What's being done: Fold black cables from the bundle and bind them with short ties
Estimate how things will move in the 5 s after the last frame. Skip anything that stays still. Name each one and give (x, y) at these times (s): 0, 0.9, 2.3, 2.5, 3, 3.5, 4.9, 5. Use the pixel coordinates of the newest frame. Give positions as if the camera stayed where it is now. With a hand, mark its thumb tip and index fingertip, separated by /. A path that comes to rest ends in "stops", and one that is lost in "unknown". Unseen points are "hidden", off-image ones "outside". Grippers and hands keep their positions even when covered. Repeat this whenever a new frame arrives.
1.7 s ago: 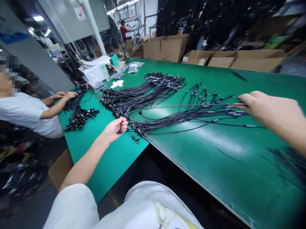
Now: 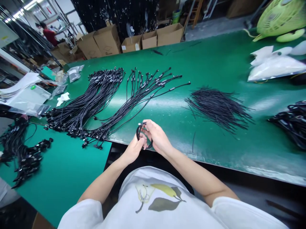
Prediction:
black cable: (142, 135) (150, 153) (168, 135) (171, 133) (166, 132) (152, 146) (148, 135) (150, 136)
short black tie: hidden hidden hidden (250, 112) (163, 128) hidden (149, 134) (150, 135)
left hand: (144, 137)/(144, 139) (150, 148)/(147, 156) (170, 137)/(165, 144) (173, 136)/(169, 143) (164, 136)/(167, 135) (158, 142)/(154, 144) (149, 132)/(150, 128) (151, 132)/(156, 129)
right hand: (147, 122)/(144, 127) (150, 153)/(148, 145) (246, 115)/(240, 116) (249, 114)/(243, 115) (168, 141)/(164, 141) (160, 145)/(156, 144) (154, 132)/(155, 136) (153, 132)/(154, 138)

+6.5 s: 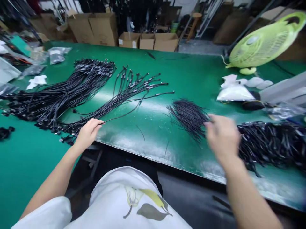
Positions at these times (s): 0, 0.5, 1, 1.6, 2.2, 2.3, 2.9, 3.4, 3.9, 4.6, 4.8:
black cable: (134, 109) (133, 94) (121, 127) (100, 114) (116, 131) (118, 131) (126, 152) (117, 145) (130, 146) (135, 145) (137, 145)
short black tie: (166, 148) (166, 148) (166, 148) (166, 148) (166, 148) (166, 148) (166, 148) (166, 148) (153, 155) hidden hidden
left hand: (101, 126)/(105, 124) (61, 126)/(65, 130) (99, 137)/(106, 140) (58, 119)/(63, 112) (109, 134)/(114, 140) (110, 133)/(114, 142) (123, 158)/(122, 165) (119, 147)/(117, 156) (132, 146)/(132, 153) (128, 150)/(132, 149) (127, 154)/(125, 156)
right hand: (207, 127)/(207, 115) (150, 84)/(151, 88) (119, 124)/(123, 122) (141, 120)/(141, 119) (119, 126)/(121, 129) (122, 124)/(123, 130) (127, 135)/(123, 141) (143, 144)/(143, 136) (162, 162)/(155, 157) (127, 155)/(127, 156) (126, 157)/(127, 156)

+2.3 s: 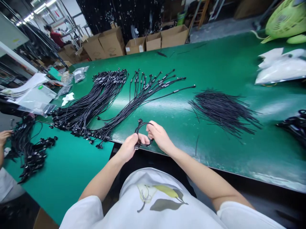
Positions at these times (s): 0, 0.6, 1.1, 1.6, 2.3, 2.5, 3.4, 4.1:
black cable: (141, 132) (152, 153) (142, 147) (155, 147) (160, 145) (161, 146) (148, 140) (154, 132)
short black tie: (197, 145) (197, 145) (197, 145) (182, 155) hidden hidden hidden (157, 138)
left hand: (137, 133)/(141, 143) (151, 158)/(151, 166) (146, 147)/(144, 157) (159, 146)/(159, 153) (155, 150)/(158, 149) (154, 154)/(152, 156) (144, 130)/(154, 137) (151, 134)/(154, 146)
right hand: (146, 124)/(147, 130) (153, 134)/(149, 141) (171, 143)/(168, 135) (195, 162)/(185, 158) (155, 156)/(154, 156) (154, 157)/(154, 156) (153, 137)/(154, 143) (160, 138)/(160, 140)

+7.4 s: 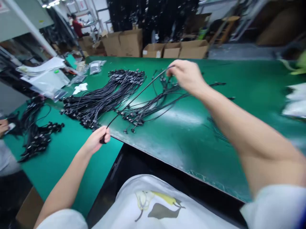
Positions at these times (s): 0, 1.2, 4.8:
black cable: (136, 97) (118, 128) (208, 187)
right hand: (164, 70)/(162, 79) (171, 124)/(173, 129) (205, 148)/(203, 163)

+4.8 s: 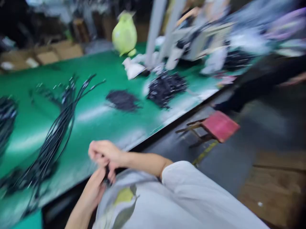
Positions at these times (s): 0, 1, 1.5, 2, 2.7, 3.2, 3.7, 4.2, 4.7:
black cable: (107, 173) (80, 160) (88, 163) (79, 160) (99, 175) (104, 177) (91, 161) (92, 156) (98, 148)
short black tie: hidden hidden hidden hidden hidden hidden hidden (126, 110) (106, 146)
right hand: (87, 147)/(94, 158) (92, 168)/(90, 170) (77, 150)/(83, 151) (88, 182)/(77, 156) (100, 181)/(103, 172) (106, 180)/(110, 181) (128, 111)/(125, 111) (126, 109)/(126, 110) (108, 138)/(109, 141)

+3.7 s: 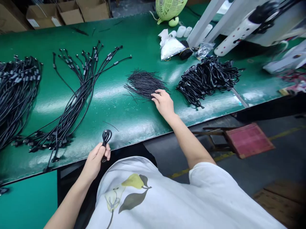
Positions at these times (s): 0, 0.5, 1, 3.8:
black cable: (106, 144) (108, 139) (114, 133) (106, 138)
short black tie: hidden (149, 97) (122, 132) hidden
left hand: (105, 146)/(109, 151) (109, 141)/(112, 147) (114, 137)/(117, 132) (110, 145)/(107, 135)
right hand: (152, 99)/(149, 98) (149, 97)/(148, 97) (125, 125)/(125, 127) (108, 140)/(110, 141)

